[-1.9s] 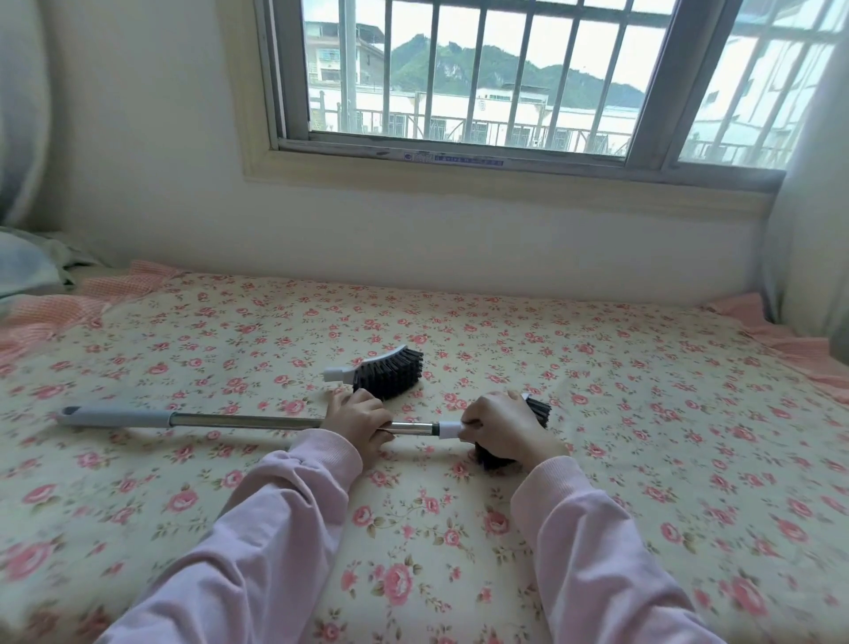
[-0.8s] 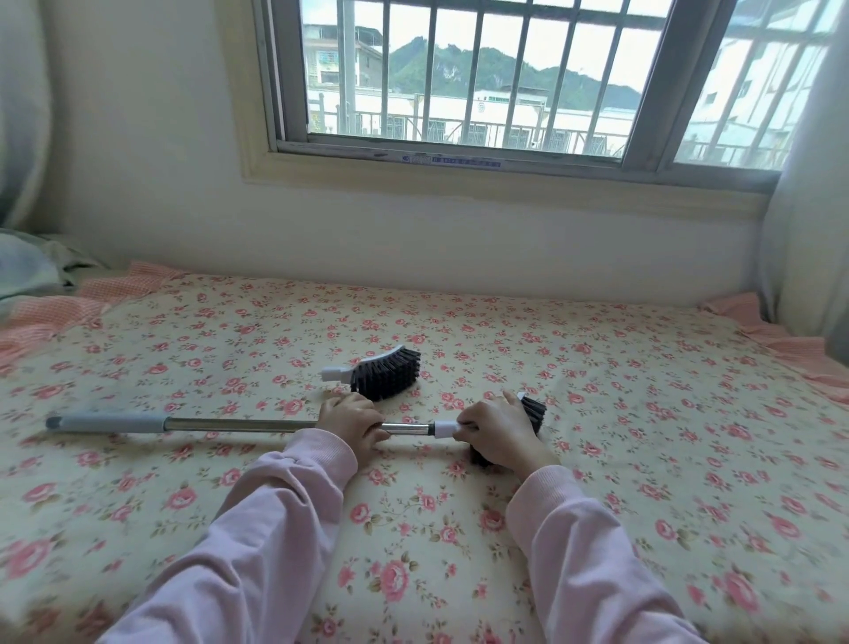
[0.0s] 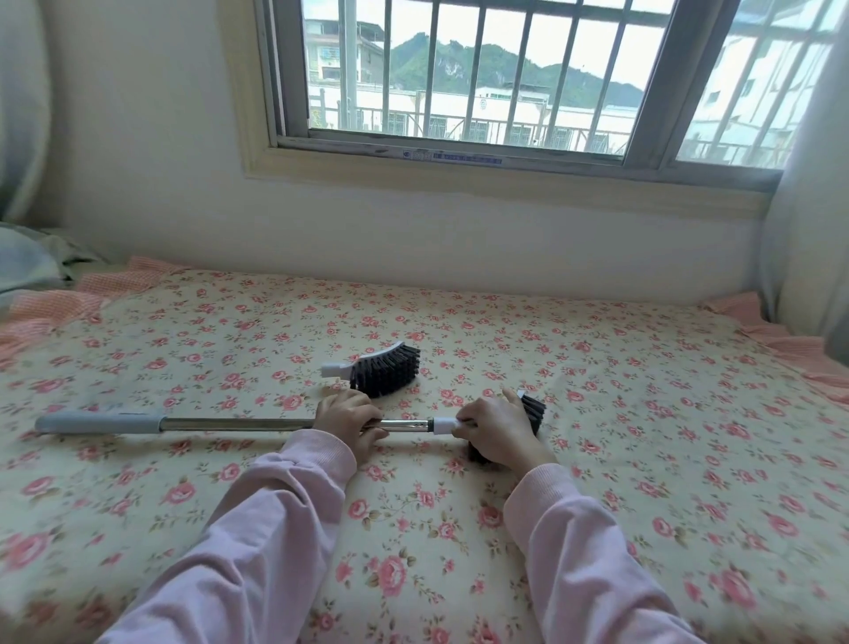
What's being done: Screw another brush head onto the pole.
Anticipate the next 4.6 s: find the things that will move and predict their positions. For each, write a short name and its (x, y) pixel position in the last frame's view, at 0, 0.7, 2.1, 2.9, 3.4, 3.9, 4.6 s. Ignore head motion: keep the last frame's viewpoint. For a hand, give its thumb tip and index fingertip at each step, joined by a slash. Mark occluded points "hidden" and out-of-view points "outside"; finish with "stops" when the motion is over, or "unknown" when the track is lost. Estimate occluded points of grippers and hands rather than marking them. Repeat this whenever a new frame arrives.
left hand: (376, 446)/(375, 431) (381, 427)/(376, 416) (384, 416)/(379, 406) (381, 422)/(376, 412) stops

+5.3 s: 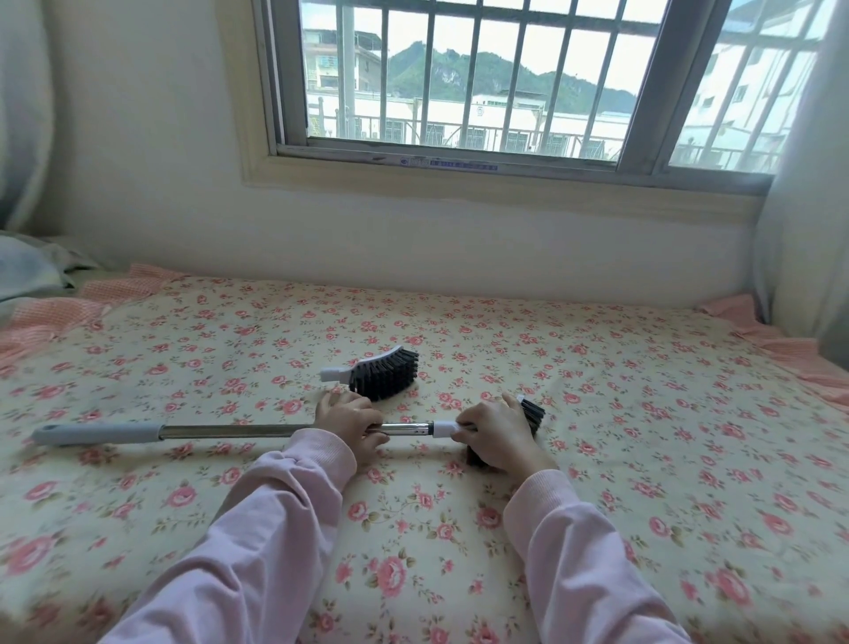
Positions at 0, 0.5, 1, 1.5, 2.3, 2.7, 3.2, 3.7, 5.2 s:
left hand: (385, 429)/(379, 421) (387, 426)/(383, 418) (378, 439)/(377, 429) (382, 426)/(379, 420) (369, 465)/(372, 445) (367, 471)/(369, 452) (389, 425)/(387, 412) (393, 426)/(390, 408) (381, 425)/(380, 417)

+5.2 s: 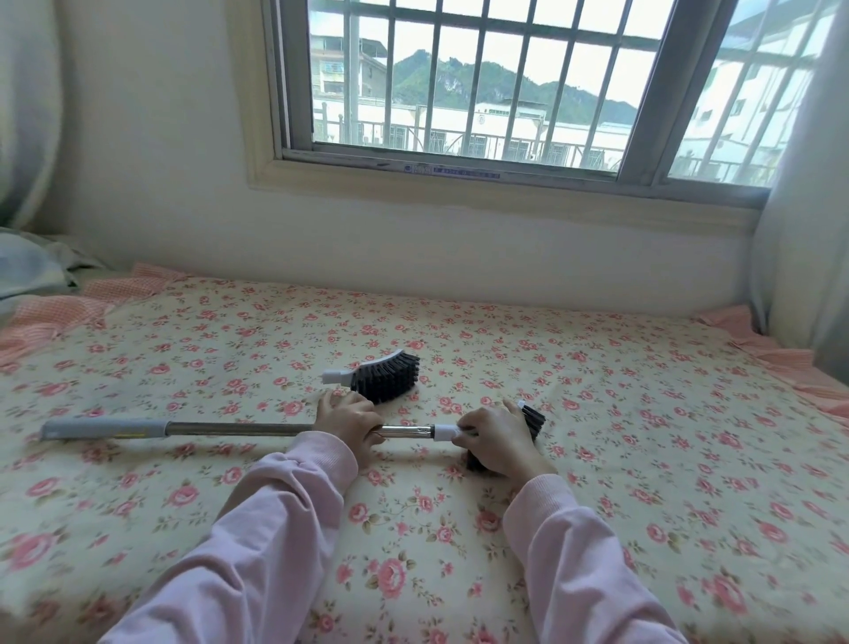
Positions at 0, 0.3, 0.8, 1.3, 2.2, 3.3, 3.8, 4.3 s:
left hand: (381, 428)/(381, 420) (390, 429)/(384, 420) (386, 428)/(381, 418) (384, 428)/(380, 419) (384, 424)/(378, 420) (374, 445)/(371, 432) (357, 473)/(362, 454) (384, 426)/(381, 421)

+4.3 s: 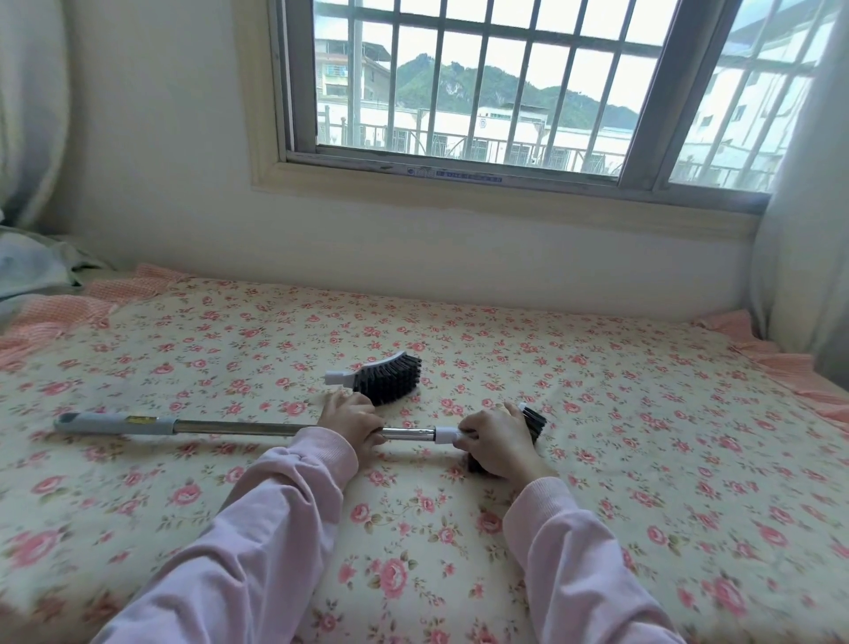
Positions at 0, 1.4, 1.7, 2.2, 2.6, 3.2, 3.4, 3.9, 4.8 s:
left hand: (386, 427)/(383, 422) (370, 464)/(368, 452) (371, 468)/(370, 446) (363, 471)/(366, 454) (390, 425)/(387, 418) (393, 425)/(389, 415) (388, 430)/(384, 430) (394, 429)/(389, 417) (387, 426)/(385, 420)

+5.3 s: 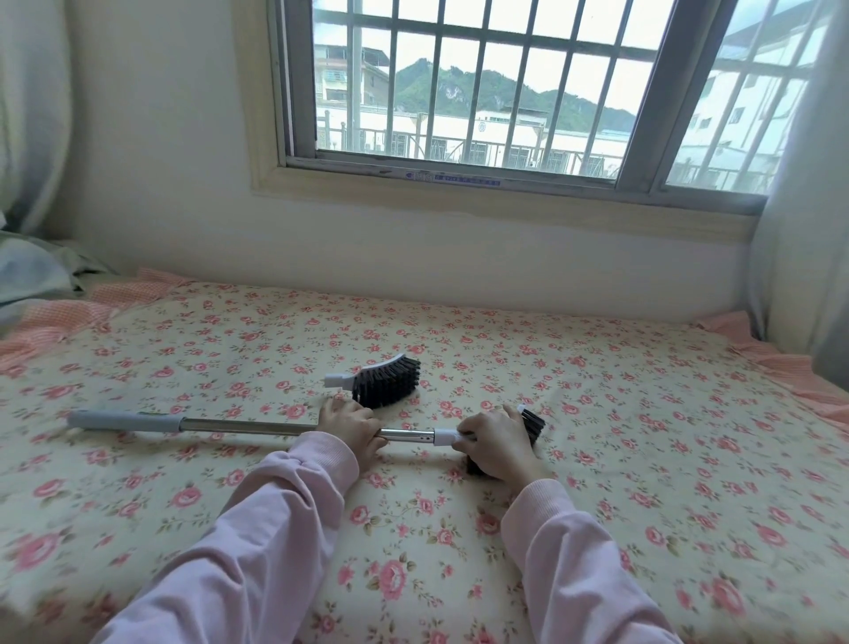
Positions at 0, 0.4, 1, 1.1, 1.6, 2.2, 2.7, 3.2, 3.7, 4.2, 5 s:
left hand: (388, 430)/(382, 422) (368, 460)/(367, 447) (377, 447)/(374, 443) (361, 472)/(363, 458) (385, 431)/(380, 429) (386, 429)/(382, 424) (382, 445)/(377, 433) (356, 467)/(359, 455) (391, 429)/(386, 427) (385, 435)/(380, 428) (365, 470)/(367, 453)

